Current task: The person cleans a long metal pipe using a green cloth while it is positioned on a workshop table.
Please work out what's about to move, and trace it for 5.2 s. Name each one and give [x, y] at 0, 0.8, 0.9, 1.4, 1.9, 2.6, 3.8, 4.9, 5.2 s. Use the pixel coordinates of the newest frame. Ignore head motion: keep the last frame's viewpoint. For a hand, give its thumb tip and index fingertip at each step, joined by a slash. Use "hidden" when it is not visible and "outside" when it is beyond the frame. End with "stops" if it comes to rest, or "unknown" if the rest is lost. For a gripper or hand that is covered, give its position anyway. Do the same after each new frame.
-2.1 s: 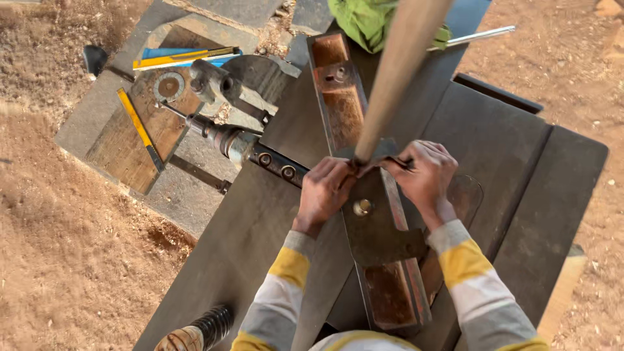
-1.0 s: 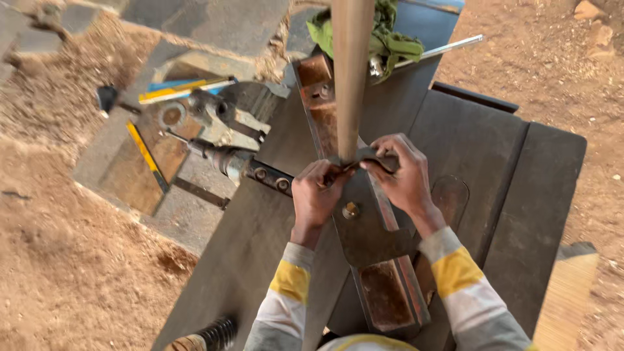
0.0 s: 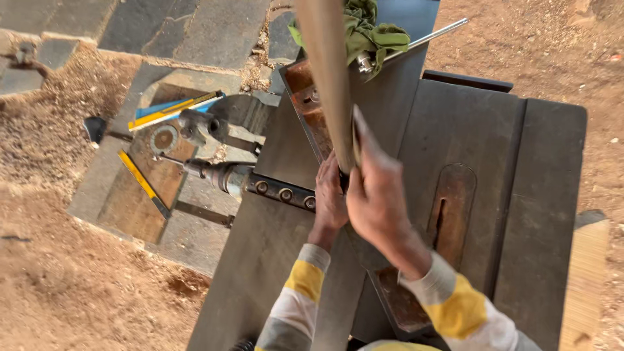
long metal pipe on cast-iron fence base: [334, 98] [247, 113] [249, 103] [277, 98] [280, 93] [290, 113] [304, 114] [287, 102] [293, 95]
reddish-brown sandpaper piece: [356, 146] [277, 117] [285, 118] [299, 127] [284, 143] hidden [286, 78] [343, 129] [343, 105]
reddish-brown sandpaper piece: [343, 180] hidden hidden hidden hidden hidden [355, 184] [317, 184] [323, 172]
left hand: [357, 176]/[345, 150] [364, 183]/[351, 167] [349, 176]/[337, 172] [353, 200]/[347, 176] [351, 207]/[345, 183] [366, 195]/[357, 171] [364, 184]/[354, 159] [333, 184]/[313, 151] [328, 174]/[311, 146]
right hand: [363, 174]/[360, 124] [311, 188]/[307, 135] [311, 190]/[309, 143] [299, 204]/[312, 154] [270, 200]/[279, 154] [299, 199]/[310, 155] [307, 123]/[281, 115] [342, 137]/[336, 110] [356, 98]/[344, 91]

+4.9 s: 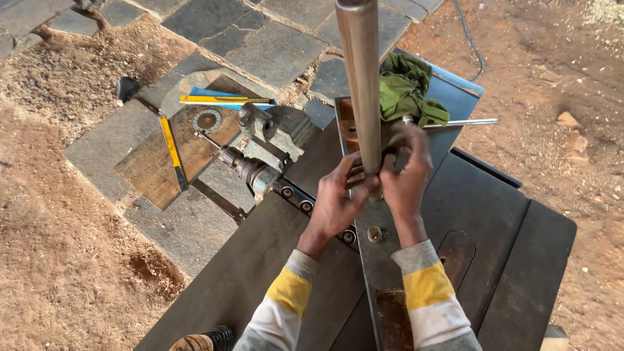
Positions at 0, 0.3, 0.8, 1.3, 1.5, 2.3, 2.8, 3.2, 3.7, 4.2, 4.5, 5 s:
long metal pipe on cast-iron fence base: [366, 107] [367, 106] [372, 103] [382, 101] [384, 98] [387, 112] [384, 97] [402, 80] [463, 98] [451, 91] [410, 162] [407, 164]
reddish-brown sandpaper piece: [398, 146] [400, 130] [407, 32] [418, 47] [431, 24] [400, 171] hidden hidden hidden hidden hidden hidden
reddish-brown sandpaper piece: [363, 180] [367, 174] [373, 194] [373, 196] [374, 200] [360, 213] [347, 139] [363, 115] [444, 153] [438, 144] [479, 98] [489, 92]
left hand: [376, 184]/[370, 152] [371, 177]/[365, 150] [375, 196]/[376, 156] [379, 193]/[372, 162] [379, 197]/[372, 172] [364, 224]/[369, 199] [355, 194]/[345, 155] [380, 131]/[359, 90] [440, 118]/[434, 107] [446, 107]/[455, 98] [489, 53]/[497, 22] [470, 62]/[480, 47]
right hand: [392, 153]/[401, 129] [415, 128]/[402, 120] [414, 86]/[437, 61] [427, 94]/[446, 73] [428, 88]/[451, 58] [428, 163]/[410, 142] [413, 138]/[365, 116] [392, 140]/[388, 110] [425, 139]/[412, 122] [435, 142]/[418, 126] [440, 145]/[422, 133] [434, 144]/[413, 137]

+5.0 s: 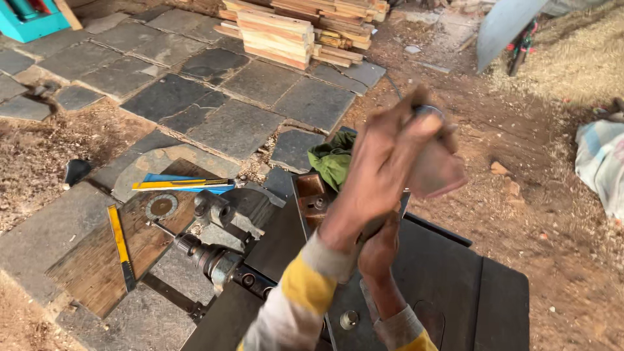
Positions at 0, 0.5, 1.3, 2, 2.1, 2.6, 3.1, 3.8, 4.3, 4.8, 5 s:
long metal pipe on cast-iron fence base: [371, 231] [364, 238] [419, 137] [409, 160] [401, 167] [390, 185] stops
green cloth: [331, 159] [331, 159] [331, 159] [331, 159] [331, 159] [331, 159] [331, 159] [331, 159] [384, 146] outside outside
reddish-brown sandpaper piece: hidden hidden hidden hidden hidden [420, 291] [397, 332] [411, 339] stops
reddish-brown sandpaper piece: [436, 171] [431, 176] [432, 193] [409, 223] [406, 227] [349, 266] [351, 332] [358, 279] [349, 287] hidden hidden
left hand: [414, 146]/[421, 129] [408, 157]/[405, 122] [448, 151]/[450, 131] [437, 161]/[418, 157] [430, 180]/[418, 183] [366, 271]/[354, 275] [319, 295]/[357, 265] [367, 300]/[372, 285] [359, 300]/[359, 297] [447, 310]/[442, 274] outside/[450, 308]
right hand: [394, 208]/[373, 200] [395, 208]/[372, 200] [395, 209]/[370, 202] [386, 219]/[364, 205] [384, 229]/[368, 213] [448, 284]/[418, 280] [425, 327]/[396, 318] [379, 206]/[387, 199] [373, 155]/[375, 153] [476, 311]/[468, 291] [447, 322]/[439, 303]

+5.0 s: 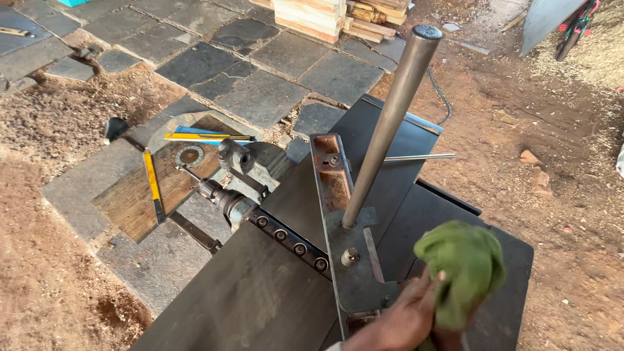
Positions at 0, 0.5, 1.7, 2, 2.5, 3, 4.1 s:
long metal pipe on cast-iron fence base: [382, 141] [382, 141] [416, 67] [387, 114] [389, 117] [341, 269] [377, 136]
green cloth: [458, 268] [270, 331] [433, 121] [345, 168] [380, 206] [404, 28] [403, 111]
reddish-brown sandpaper piece: hidden hidden [410, 251] [434, 256] hidden hidden hidden
left hand: [435, 296]/[434, 261] [346, 228]/[341, 205] [410, 88]/[405, 79] [359, 139]/[356, 139] [367, 133]/[360, 128] [389, 74]/[372, 59] [398, 154]/[375, 112]
right hand: [427, 268]/[422, 253] [391, 277]/[386, 267] [431, 237]/[410, 236] [459, 245]/[444, 271] [425, 180]/[429, 168] [431, 23]/[420, 20] [369, 170]/[381, 158]

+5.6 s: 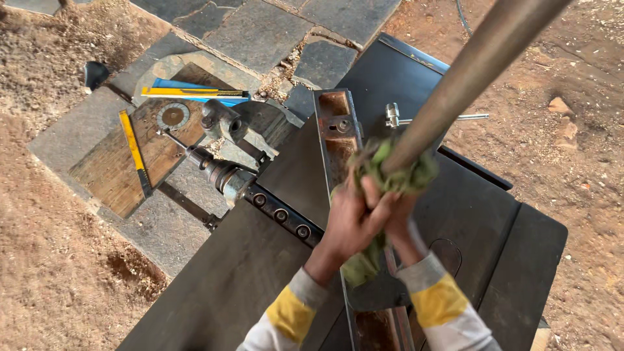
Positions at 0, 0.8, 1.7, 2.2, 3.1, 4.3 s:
long metal pipe on cast-iron fence base: [424, 132] [438, 126] [437, 99] [366, 238] [370, 160] [438, 91]
green cloth: [390, 175] [370, 208] [410, 156] [563, 8] [444, 132] [491, 179]
left hand: [393, 195]/[374, 151] [355, 212]/[353, 189] [399, 176]/[386, 137] [563, 86]/outside [437, 207]/[416, 174] [395, 189]/[377, 140]
right hand: [418, 169]/[398, 156] [354, 218]/[361, 192] [388, 158]/[404, 139] [548, 44]/[508, 13] [369, 168]/[371, 157] [503, 147]/[513, 130]

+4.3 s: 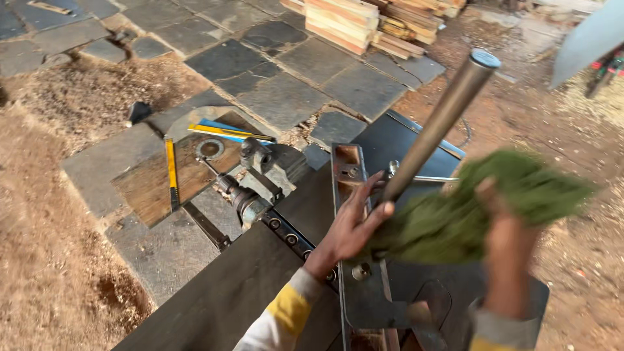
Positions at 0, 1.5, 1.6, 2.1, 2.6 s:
long metal pipe on cast-iron fence base: [424, 146] [386, 191] [386, 191] [408, 176] [379, 132]
green cloth: [468, 214] outside outside [371, 312] [355, 224]
left hand: [390, 212]/[377, 175] outside/[296, 336] outside/[311, 349] [384, 290]/[346, 237] [365, 196]/[342, 164]
right hand: [475, 188]/[482, 177] [359, 324]/[377, 292] [364, 321]/[382, 292] [380, 294]/[387, 273] [364, 215]/[375, 206]

